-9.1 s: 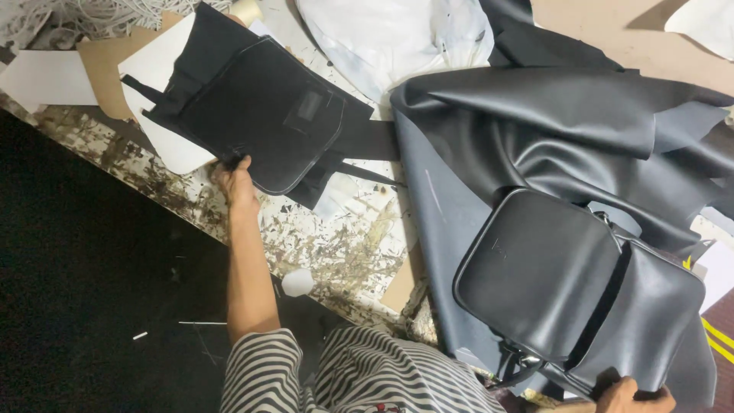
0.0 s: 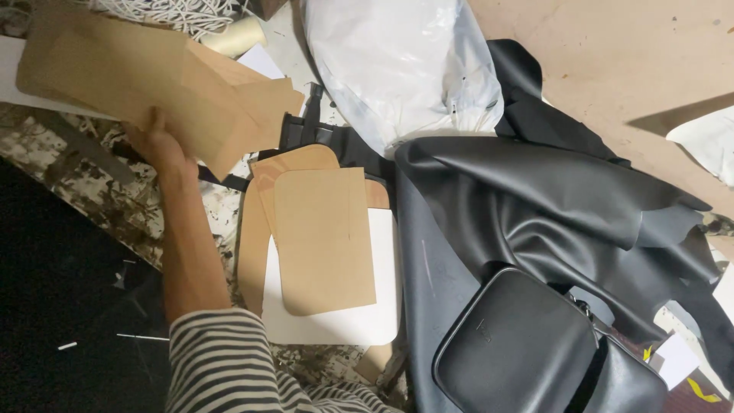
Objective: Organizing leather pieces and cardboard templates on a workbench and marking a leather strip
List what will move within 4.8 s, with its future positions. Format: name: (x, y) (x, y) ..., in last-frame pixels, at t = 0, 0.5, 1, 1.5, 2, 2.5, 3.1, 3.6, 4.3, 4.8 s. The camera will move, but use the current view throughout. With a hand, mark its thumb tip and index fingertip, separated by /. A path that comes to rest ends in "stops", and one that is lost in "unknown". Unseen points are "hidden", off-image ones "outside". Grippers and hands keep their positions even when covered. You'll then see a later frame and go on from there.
cardboard template with one rounded corner: (97, 63) (339, 150) (445, 236) (455, 276) (438, 241) (444, 248) (350, 185) stops
long rectangular cardboard template: (155, 101) (305, 240) (343, 308) (331, 291) (314, 275) (386, 315) (320, 253) (304, 243) stops
small orange-tan cardboard template: (224, 120) (331, 336) (358, 355) (384, 308) (406, 310) (423, 313) (347, 266) (339, 266) stops
narrow cardboard strip: (229, 69) (229, 69) (229, 69) (229, 69) (229, 69) (229, 69) (229, 69) (229, 69) (222, 61) (213, 41)
left hand: (160, 110)/(129, 103) (304, 266)/(303, 265) (325, 327)/(323, 302) (313, 316)/(308, 293) (304, 306)/(305, 294) (374, 339)/(363, 328) (307, 246)/(278, 210) (272, 136)/(241, 81) (251, 82)/(227, 80) (254, 85)/(234, 76)

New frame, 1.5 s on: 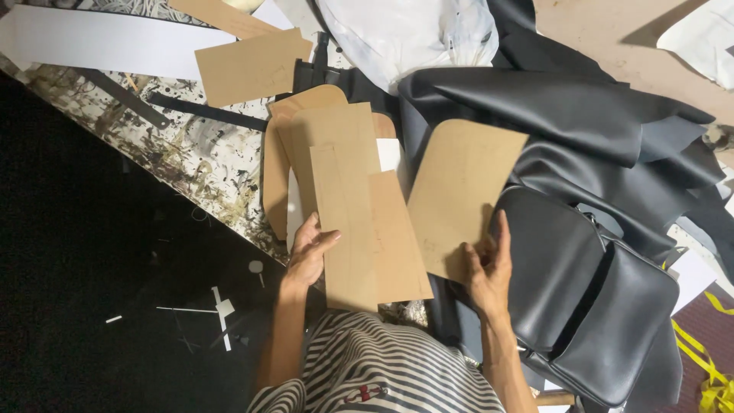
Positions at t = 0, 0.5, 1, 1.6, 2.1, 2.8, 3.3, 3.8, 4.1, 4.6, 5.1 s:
cardboard template with one rounded corner: (461, 195) (443, 162) (450, 171) (358, 121) (356, 119) (356, 119) (356, 119) (356, 119) (356, 119) hidden hidden
long rectangular cardboard template: (347, 224) (331, 200) (398, 231) (335, 182) (319, 175) (319, 175) (319, 175) (319, 175) (319, 175) hidden hidden
small orange-tan cardboard template: (398, 241) (418, 232) (434, 236) (360, 198) (353, 198) (353, 198) (353, 198) (353, 198) (353, 198) hidden hidden
wide rectangular cardboard template: (249, 68) (249, 68) (249, 68) (249, 68) (249, 68) (263, 65) (263, 59) (294, 122) (314, 162) (322, 163) (322, 163)
narrow cardboard strip: (224, 16) (224, 16) (224, 16) (224, 16) (224, 16) (238, 12) outside (259, 45) (279, 84) (261, 86) (430, 267)
left hand: (332, 236)/(326, 218) (323, 214)/(323, 207) (386, 233)/(377, 231) (322, 165)/(294, 135) (284, 77)/(255, 28) (263, 32)/(242, 33) (267, 29)/(248, 23) unknown
right hand: (470, 245)/(498, 212) (442, 250)/(442, 254) (443, 254)/(463, 225) (425, 244)/(416, 241) (425, 239)/(419, 236) (425, 236)/(418, 235) (426, 235)/(419, 235) (430, 235)/(424, 234) (436, 236)/(429, 234) (443, 245)/(437, 238) (487, 310)/(469, 296)

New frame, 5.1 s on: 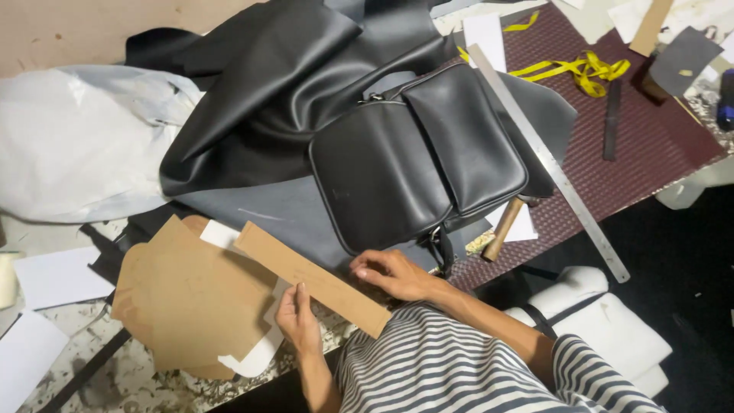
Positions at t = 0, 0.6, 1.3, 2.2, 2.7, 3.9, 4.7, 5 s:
black leather bag: (419, 161) (426, 150) (73, 222) (127, 218) stops
large black leather sheet: (298, 98) (298, 98) (298, 98) (298, 98) (327, 113) (341, 123) (347, 172) (349, 175)
narrow cardboard strip: (313, 280) (270, 289) (232, 300) (267, 279) (286, 281) (322, 263) stops
left hand: (299, 285)/(306, 289) (265, 292)/(265, 299) (243, 297)/(254, 310) (258, 284)/(252, 288) (282, 287)/(257, 292) (415, 256)/(408, 247) (344, 381)/(333, 364) outside/(333, 394)
right hand: (361, 266)/(351, 266) (459, 170)/(436, 139) (37, 143)/(15, 128) (478, 194)/(478, 187) (473, 188)/(470, 157) (471, 181)/(470, 188) (478, 175)/(501, 188) (477, 156)/(488, 166)

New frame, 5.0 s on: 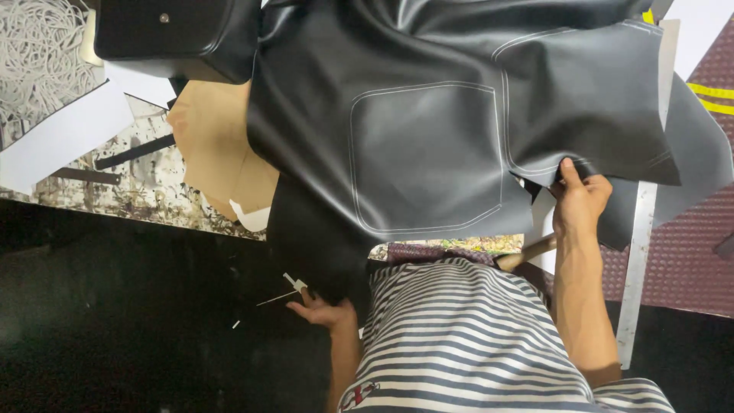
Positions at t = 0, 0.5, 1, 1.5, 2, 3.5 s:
large black leather sheet: (419, 103) (419, 102) (451, 99) (473, 86) (468, 66) (490, 67)
narrow cardboard strip: (326, 176) (326, 176) (326, 176) (326, 176) (326, 176) (421, 191)
left hand: (289, 305)/(298, 279) (305, 247)/(288, 245) (357, 189)/(341, 188) (374, 96)/(368, 58) (385, 82)/(365, 48) (405, 199)/(393, 191)
right hand: (564, 160)/(567, 177) (623, 48)/(624, 62) (621, 59)/(631, 65) (599, 69)/(612, 76) (436, 175)/(434, 143) (474, 208)/(478, 207)

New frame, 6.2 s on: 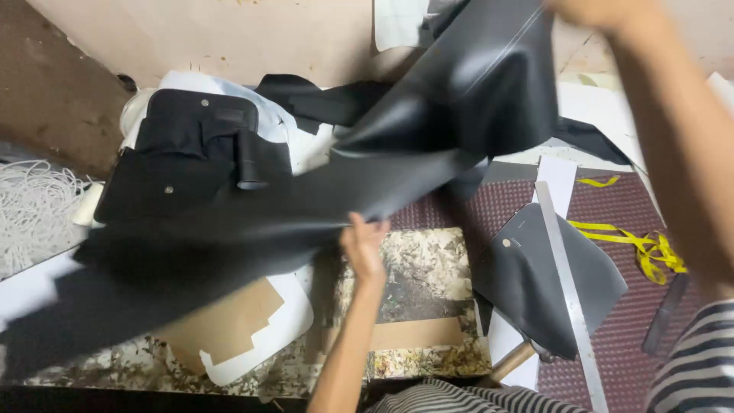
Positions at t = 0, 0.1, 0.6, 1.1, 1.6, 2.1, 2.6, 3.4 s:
large black leather sheet: (367, 178) (383, 204) (408, 210) (428, 192) (433, 185) (428, 181) (389, 109) (337, 237)
left hand: (352, 219)/(366, 226) (406, 235)/(425, 244) (415, 323)/(420, 315) (299, 262)/(299, 259) (297, 218)/(260, 203) (298, 191)/(287, 191) unknown
right hand: (479, 27)/(494, 13) (435, 158)/(436, 131) (430, 286)/(421, 281) (528, 151)/(518, 140) (416, 282)/(407, 261) (528, 101)/(540, 131) (645, 175)/(601, 178) (461, 390)/(441, 389)

